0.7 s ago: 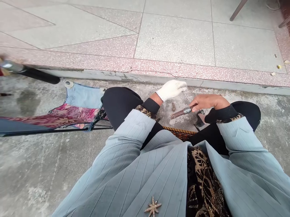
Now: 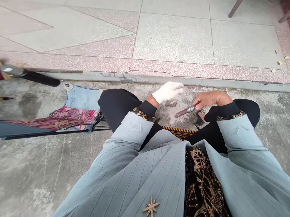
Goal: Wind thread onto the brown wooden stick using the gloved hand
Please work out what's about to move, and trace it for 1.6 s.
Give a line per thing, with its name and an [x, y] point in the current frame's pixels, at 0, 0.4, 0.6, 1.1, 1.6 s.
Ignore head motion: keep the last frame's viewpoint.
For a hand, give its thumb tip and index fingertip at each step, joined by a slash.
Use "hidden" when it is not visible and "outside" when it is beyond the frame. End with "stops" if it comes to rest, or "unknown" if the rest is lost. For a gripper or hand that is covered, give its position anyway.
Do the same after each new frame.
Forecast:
brown wooden stick wound with thread: [193, 108] [207, 70] [203, 79] [203, 74] [196, 87]
left hand: [181, 90]/[181, 93] [188, 96]/[185, 100] [186, 95]/[185, 98] [188, 95]/[187, 99] [191, 89]/[191, 89]
right hand: [197, 110]/[199, 112] [206, 73]/[206, 78] [204, 83]/[204, 85] [203, 78]/[203, 82] [197, 92]/[193, 93]

